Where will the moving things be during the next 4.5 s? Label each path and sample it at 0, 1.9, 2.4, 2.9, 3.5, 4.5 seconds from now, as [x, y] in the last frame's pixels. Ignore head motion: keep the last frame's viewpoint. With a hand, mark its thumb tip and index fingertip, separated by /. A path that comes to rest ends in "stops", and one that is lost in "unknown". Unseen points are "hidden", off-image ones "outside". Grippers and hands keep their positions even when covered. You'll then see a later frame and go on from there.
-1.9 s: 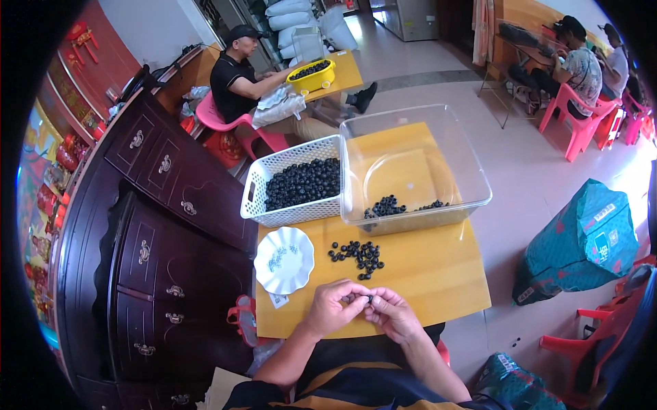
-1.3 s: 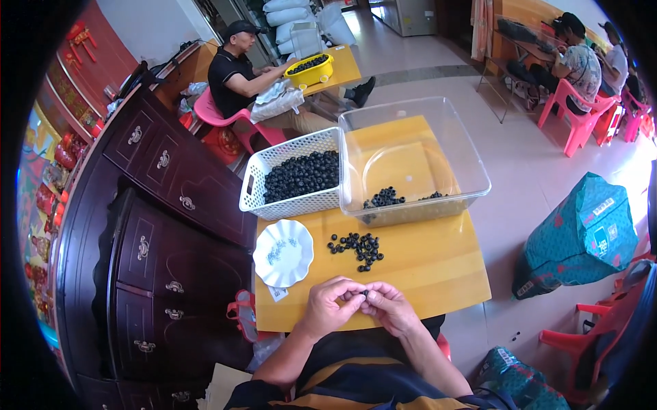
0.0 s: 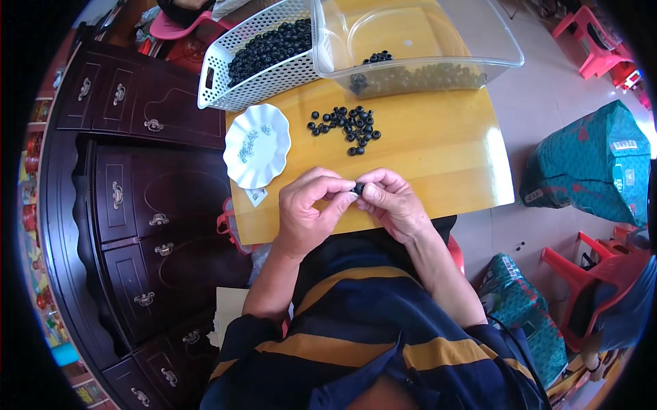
black round plastic wheel: [358, 189] [348, 206] [351, 195] hidden hidden hidden
black round plastic wheel: [351, 152] [351, 152] [351, 152] [351, 152] [352, 156] [353, 187]
left hand: [350, 193]/[349, 185] [350, 210]/[352, 202] [348, 199]/[353, 184] [278, 84]/[275, 68] [359, 165]/[355, 155] [269, 145]/[272, 133]
right hand: [368, 186]/[362, 179] [354, 205]/[365, 199] [357, 192]/[365, 188] [366, 184]/[365, 184] [370, 181]/[367, 180] [362, 186]/[357, 184]

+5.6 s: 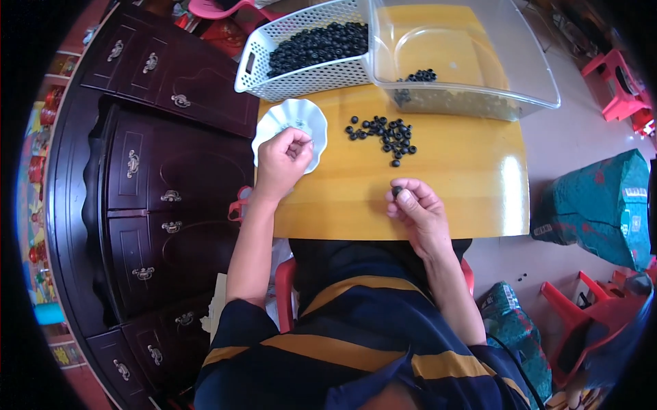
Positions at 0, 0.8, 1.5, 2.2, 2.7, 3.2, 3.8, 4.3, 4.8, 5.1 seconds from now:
left hand: [309, 146]/[308, 143] [394, 197]/[393, 193] [389, 202]/[385, 192] [370, 139]/[368, 133] [374, 141]/[374, 135] [371, 141]/[370, 138] [365, 144]/[366, 139] [361, 160]/[368, 153] [382, 195]/[385, 187] [384, 198]/[386, 191]
right hand: [402, 193]/[394, 184] [415, 191]/[401, 182] [398, 197]/[390, 192] stops

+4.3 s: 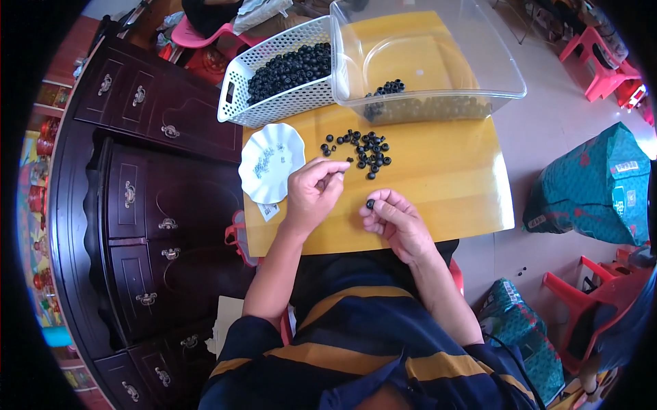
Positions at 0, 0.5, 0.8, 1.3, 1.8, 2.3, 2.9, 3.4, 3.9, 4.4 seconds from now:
black round plastic wheel: [371, 204] [368, 205] [366, 206] [364, 215] [362, 226] [366, 210] [360, 226] [363, 227] [362, 216] hidden
left hand: [337, 175]/[342, 168] [357, 206]/[358, 198] [359, 209]/[359, 202] [360, 224]/[358, 209] [360, 237]/[365, 220] [360, 217]/[357, 209] [355, 237]/[357, 222] [364, 238]/[364, 226] [356, 223]/[360, 212] [280, 114]/[275, 100]
right hand: [379, 201]/[371, 198] [377, 204]/[368, 198] [376, 204]/[369, 199] [372, 214]/[369, 206] [367, 224]/[373, 214] [372, 209]/[372, 202] [365, 223]/[369, 214] [367, 227]/[383, 216] [367, 218]/[376, 213] [369, 211]/[373, 209]

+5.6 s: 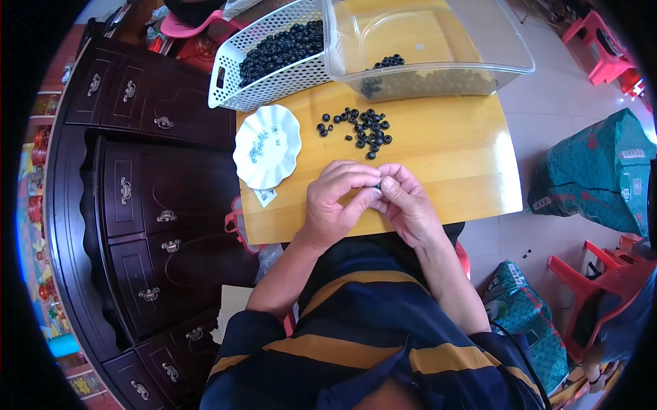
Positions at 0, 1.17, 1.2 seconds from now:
black round plastic wheel: [379, 186] [389, 171] [388, 171]
left hand: [373, 190]/[374, 181] [343, 174]/[344, 153] [343, 174]/[345, 153]
right hand: [388, 177]/[377, 173] [396, 170]/[390, 162] [396, 169]/[390, 162]

